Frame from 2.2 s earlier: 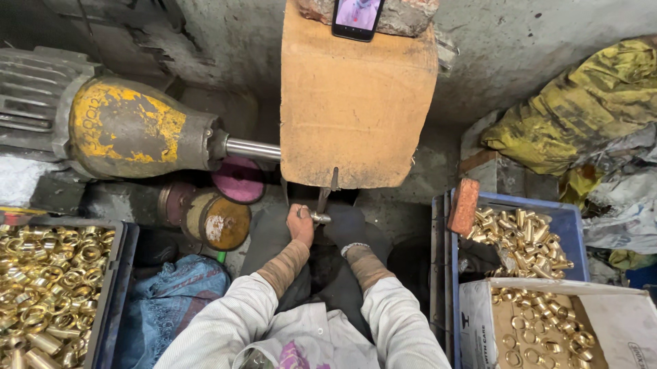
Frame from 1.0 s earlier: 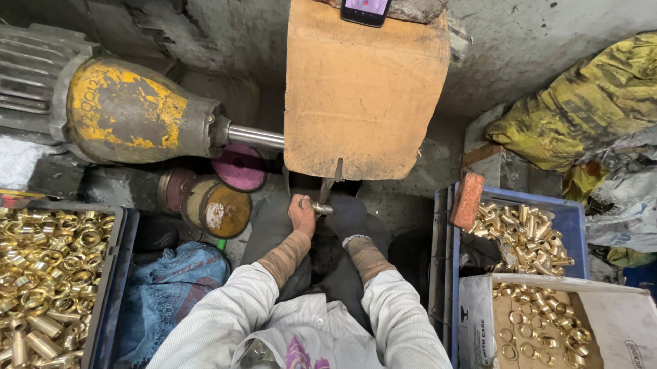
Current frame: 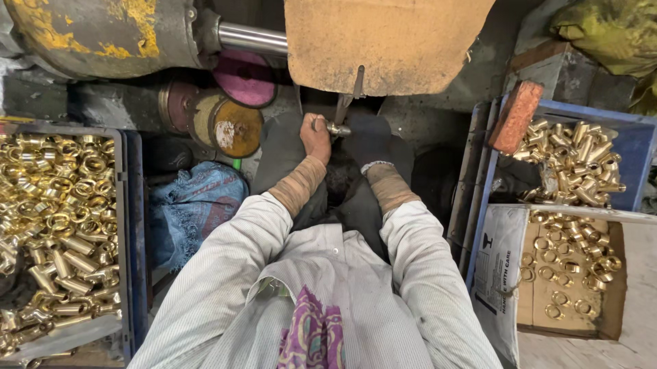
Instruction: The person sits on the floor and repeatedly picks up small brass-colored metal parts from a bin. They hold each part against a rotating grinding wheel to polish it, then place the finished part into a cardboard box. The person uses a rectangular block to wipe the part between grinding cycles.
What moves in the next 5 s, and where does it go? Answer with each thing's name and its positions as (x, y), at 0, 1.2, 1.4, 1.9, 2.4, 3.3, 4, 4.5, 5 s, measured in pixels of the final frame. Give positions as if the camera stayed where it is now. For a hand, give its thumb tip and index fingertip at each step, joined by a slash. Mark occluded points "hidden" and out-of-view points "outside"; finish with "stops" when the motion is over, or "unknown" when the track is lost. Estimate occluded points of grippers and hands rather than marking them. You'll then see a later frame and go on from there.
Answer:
steel mandrel rod: (344, 131) (344, 134) (345, 134) (346, 134) (339, 215) (300, 209) (80, 195) (245, 208) (604, 264)
dark grimy rag pad: (317, 124) (317, 126) (317, 127) (320, 124) (308, 140) (278, 180) (194, 212) (165, 216) (320, 225)
brass ring: (334, 128) (334, 131) (334, 132) (337, 132) (337, 186) (290, 192) hidden hidden hidden
left hand: (320, 116)/(321, 126) (321, 120)/(322, 127) (321, 120)/(323, 126) (325, 118)/(324, 124) (353, 160)/(332, 167) (274, 160)/(276, 169) (172, 207)/(182, 209) (143, 210)/(153, 209) (314, 208)/(318, 209)
right hand: (350, 135)/(353, 132) (349, 135)/(351, 132) (348, 133)/(351, 132) (350, 140)/(352, 133) (326, 233)/(311, 214) (287, 234)/(280, 217) (88, 215)/(89, 202) (247, 229)/(238, 205) (575, 269)/(578, 258)

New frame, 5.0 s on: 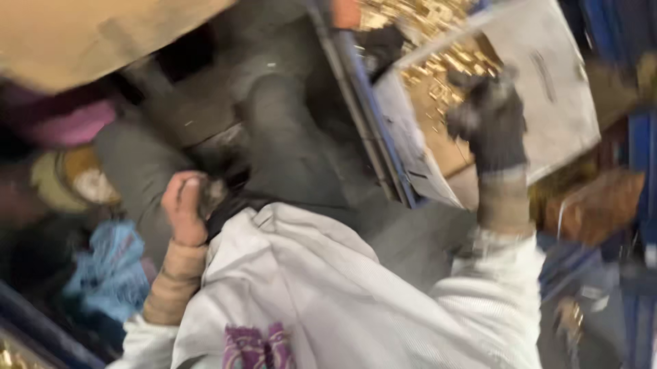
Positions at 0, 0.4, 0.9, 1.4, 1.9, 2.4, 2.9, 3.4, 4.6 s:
orange polishing compound block: (346, 12) (346, 12) (346, 12) (346, 12) (346, 12) (346, 12) (318, 62) (213, 126) outside
steel mandrel rod: (474, 82) (455, 117) (463, 111) (338, 130) (243, 178) (248, 193) (248, 190) (247, 197) (244, 196)
dark grimy rag pad: (214, 195) (234, 172) (245, 167) (278, 164) (213, 183) (209, 201) (211, 196) (213, 204) (207, 201)
brass ring: hidden hidden hidden (293, 147) (230, 173) (230, 188) (232, 184) (232, 191) (228, 191)
left hand: (193, 182)/(201, 180) (220, 153)/(229, 157) (233, 147)/(239, 149) (293, 169)/(290, 128) (229, 189)/(227, 152) (214, 196)/(235, 174) (217, 193)/(240, 171) (215, 205)/(237, 178) (213, 203)/(236, 180)
right hand: (452, 101)/(454, 89) (458, 129)/(455, 115) (460, 123)/(462, 102) (308, 149)/(311, 115) (236, 193)/(219, 165) (313, 39)/(333, 19) (292, 28)/outside (201, 116)/(201, 107) (275, 97)/(275, 82)

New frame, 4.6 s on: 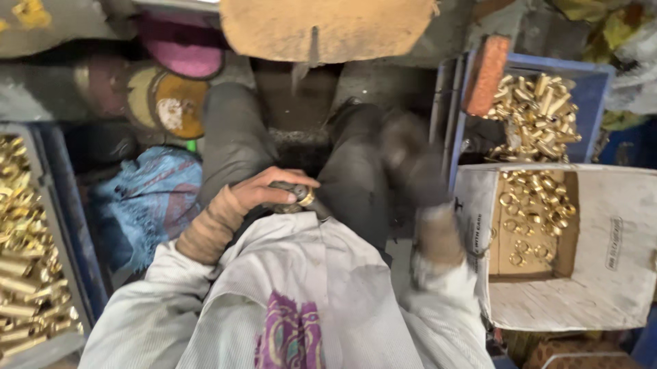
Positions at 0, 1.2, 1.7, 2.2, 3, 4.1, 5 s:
steel mandrel rod: (317, 207) (307, 113) (304, 107) stops
dark grimy rag pad: (284, 197) (278, 100) stops
brass ring: (306, 197) (296, 110) (293, 105) stops
left hand: (290, 202)/(316, 190) (283, 96)/(282, 97) (275, 91)/(277, 96) stops
right hand: (389, 137)/(394, 124) (309, 120)/(308, 105) (310, 111)/(312, 108) (307, 111)/(310, 106) (306, 112)/(308, 104) (308, 113)/(311, 110) (303, 108)/(309, 98)

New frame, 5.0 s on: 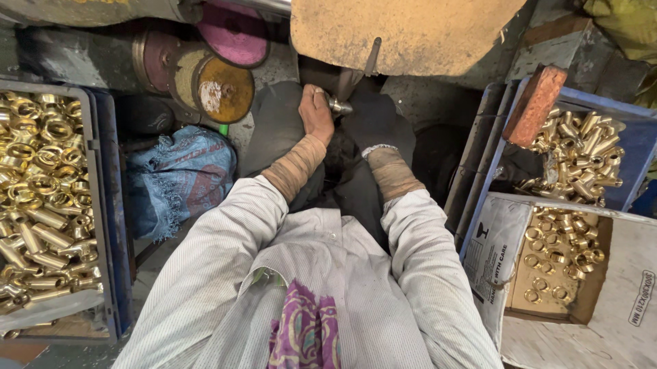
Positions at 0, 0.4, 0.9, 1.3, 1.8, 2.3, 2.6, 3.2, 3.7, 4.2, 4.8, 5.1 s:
steel mandrel rod: (346, 109) (345, 108) (345, 108) (346, 107) (346, 108) (345, 108) (347, 110) (343, 201) (344, 135) (339, 100) stops
dark grimy rag pad: (318, 95) (318, 95) (317, 96) (318, 95) (318, 96) (320, 93) (321, 94) hidden hidden (315, 84) stops
brass ring: (336, 105) (336, 104) (335, 105) (336, 105) (336, 105) (336, 104) (339, 106) (342, 172) (335, 128) (330, 97) stops
left hand: (318, 90)/(322, 97) (318, 90)/(321, 97) (317, 90)/(321, 97) (317, 89)/(321, 96) (317, 90)/(321, 95) (319, 87)/(322, 94) (321, 88)/(323, 92) (356, 146)/(340, 153) (330, 100)/(331, 104) (314, 78)/(317, 82) stops
right hand: (346, 109)/(354, 100) (349, 109)/(356, 103) (350, 108)/(354, 103) (347, 107)/(352, 101) (348, 107)/(351, 105) (349, 112)/(348, 105) (345, 113)/(347, 109) (325, 227)/(327, 207) (335, 147)/(345, 136) (342, 103)/(345, 98) stops

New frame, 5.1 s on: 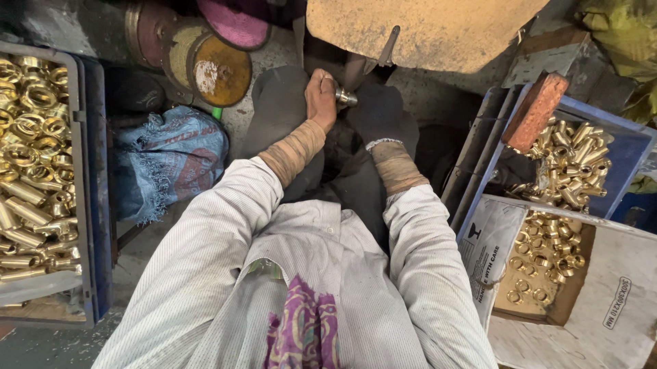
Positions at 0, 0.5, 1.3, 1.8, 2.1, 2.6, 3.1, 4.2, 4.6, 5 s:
steel mandrel rod: (351, 100) (353, 97) (199, 147) (80, 130) (165, 179) (565, 282) (531, 272) (517, 265) (607, 300) (455, 218)
dark grimy rag pad: (326, 81) (327, 79) (216, 166) (231, 194) (221, 199) (290, 204) (348, 193) (346, 189) (360, 198) (396, 218)
brass ring: (343, 97) (343, 94) (179, 136) hidden hidden hidden hidden hidden hidden hidden
left hand: (326, 77)/(330, 83) (328, 76)/(332, 81) (191, 154)/(202, 160) (211, 182)/(220, 184) (200, 186)/(209, 188) (278, 182)/(291, 189) (350, 167)/(355, 177) (347, 165)/(352, 173) (363, 179)/(369, 179) (406, 232)/(430, 204)
right hand: (355, 103)/(360, 97) (357, 101)/(357, 97) (206, 177)/(198, 154) (81, 152)/(81, 135) (167, 199)/(150, 168) (535, 257)/(548, 241) (523, 282)/(532, 275) (508, 279)/(520, 271) (570, 289)/(587, 288) (432, 218)/(446, 193)

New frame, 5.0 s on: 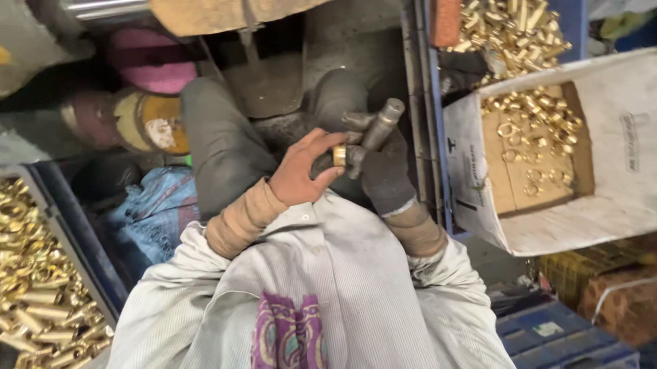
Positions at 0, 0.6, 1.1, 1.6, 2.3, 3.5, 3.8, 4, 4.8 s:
orange polishing compound block: (447, 22) (447, 22) (447, 22) (401, 56) (278, 111) (442, 4) stops
steel mandrel rod: (377, 135) (310, 165) (307, 175) (306, 172) (299, 176) (306, 176) (314, 180) (324, 149) (280, 93)
dark grimy rag pad: (321, 165) (281, 162) (274, 170) (277, 168) (268, 172) (275, 172) (275, 172) (245, 140) (253, 91)
brass ring: (339, 156) (299, 158) (292, 163) (296, 158) (287, 163) (295, 164) (308, 167) (318, 130) (270, 94)
left hand: (339, 173)/(345, 135) (287, 174)/(298, 133) (280, 169)/(300, 154) (284, 165)/(304, 151) (273, 171)/(295, 151) (286, 175)/(302, 144) (282, 170)/(292, 137) (233, 123)/(250, 103) (255, 82)/(252, 85)
right hand: (354, 147)/(356, 116) (300, 176)/(295, 154) (401, 43)/(427, 16) (399, 58)/(394, 29) (266, 116)/(265, 100) (338, 159)/(329, 140) (311, 194)/(304, 173) (318, 168)/(308, 136) (288, 96)/(287, 88)

